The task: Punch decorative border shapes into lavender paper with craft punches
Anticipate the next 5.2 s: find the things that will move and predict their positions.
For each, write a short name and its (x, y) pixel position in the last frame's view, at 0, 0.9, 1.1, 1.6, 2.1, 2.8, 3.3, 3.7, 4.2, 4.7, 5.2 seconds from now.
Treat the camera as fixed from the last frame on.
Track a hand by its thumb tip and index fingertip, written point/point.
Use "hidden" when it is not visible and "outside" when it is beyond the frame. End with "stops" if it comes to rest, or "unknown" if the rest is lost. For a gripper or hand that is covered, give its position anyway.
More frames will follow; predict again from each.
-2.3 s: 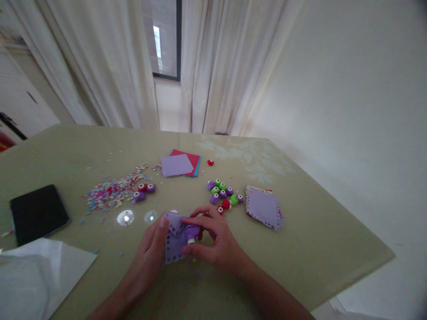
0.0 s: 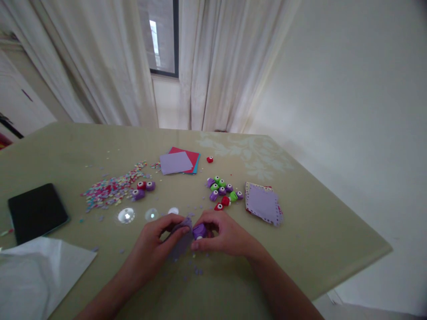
lavender paper with punched border: (180, 240) (178, 241) (176, 233) (177, 233) (176, 240) (177, 252) (174, 250) (178, 251) (180, 252) (182, 246) (181, 236)
purple craft punch: (199, 231) (196, 231) (194, 234) (193, 237) (193, 235) (195, 232) (192, 231) (195, 233) (197, 231) stops
left hand: (188, 227)/(189, 230) (187, 226)/(190, 229) (188, 226)/(190, 231) (190, 228)/(190, 233) (190, 222)/(190, 226) (193, 230)/(189, 231) (188, 219)/(187, 227) (188, 223)/(191, 227) (187, 223)/(191, 223) (190, 222)/(190, 224) (195, 236)/(195, 217)
right hand: (188, 254)/(193, 238) (181, 250)/(187, 231) (183, 250)/(187, 235) (179, 255)/(188, 242) (182, 251)/(191, 247) (190, 229)/(194, 240) (188, 230)/(197, 241) (181, 244)/(194, 246) (185, 240)/(189, 243) unknown

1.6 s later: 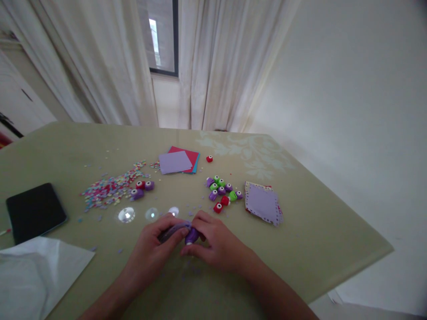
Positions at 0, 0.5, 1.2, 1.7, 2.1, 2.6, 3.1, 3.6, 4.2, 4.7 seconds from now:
lavender paper with punched border: (175, 232) (174, 239) (175, 251) (172, 249) (176, 250) (178, 251) (181, 245) (180, 235) stops
purple craft punch: (191, 236) (191, 235) (193, 232) (190, 231) (193, 232) stops
left hand: (189, 227)/(189, 232) (188, 222)/(188, 225) (191, 229)/(187, 230) (186, 219)/(185, 226) (187, 222)/(189, 227) (186, 222)/(189, 222) (188, 222)/(189, 223) (194, 236)/(194, 217) (198, 245)/(198, 225) (198, 245)/(198, 227)
right hand: (177, 254)/(186, 241) (180, 250)/(189, 247) (188, 229)/(192, 239) (186, 230)/(195, 241) (179, 243)/(193, 245) (183, 239)/(187, 243) unknown

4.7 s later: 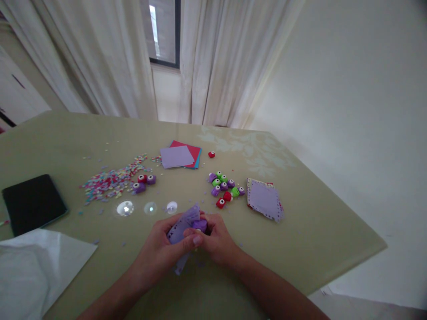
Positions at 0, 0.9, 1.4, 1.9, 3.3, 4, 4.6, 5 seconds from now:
lavender paper with punched border: (184, 232) (182, 224) (194, 234) (183, 233) (188, 196) (180, 199) (172, 194) (167, 193)
purple craft punch: (199, 227) (196, 221) (205, 234) (200, 226) (197, 196) (191, 195) (185, 198) hidden
left hand: (204, 239)/(202, 221) (201, 233)/(199, 213) unknown
right hand: (184, 232)/(197, 241) (181, 228)/(188, 232) (187, 245)/(188, 240) (187, 236)/(189, 224) (208, 167)/(195, 181) (205, 179)/(177, 188) (198, 189)/(172, 187) (171, 209)/(172, 196)

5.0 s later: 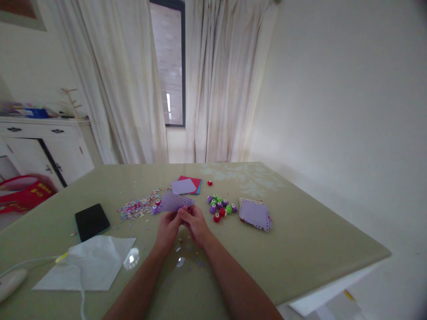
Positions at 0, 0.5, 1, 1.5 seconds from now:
left hand: (189, 209)/(189, 213) (189, 207)/(189, 213) (186, 203)/(188, 202) (189, 208)/(187, 211)

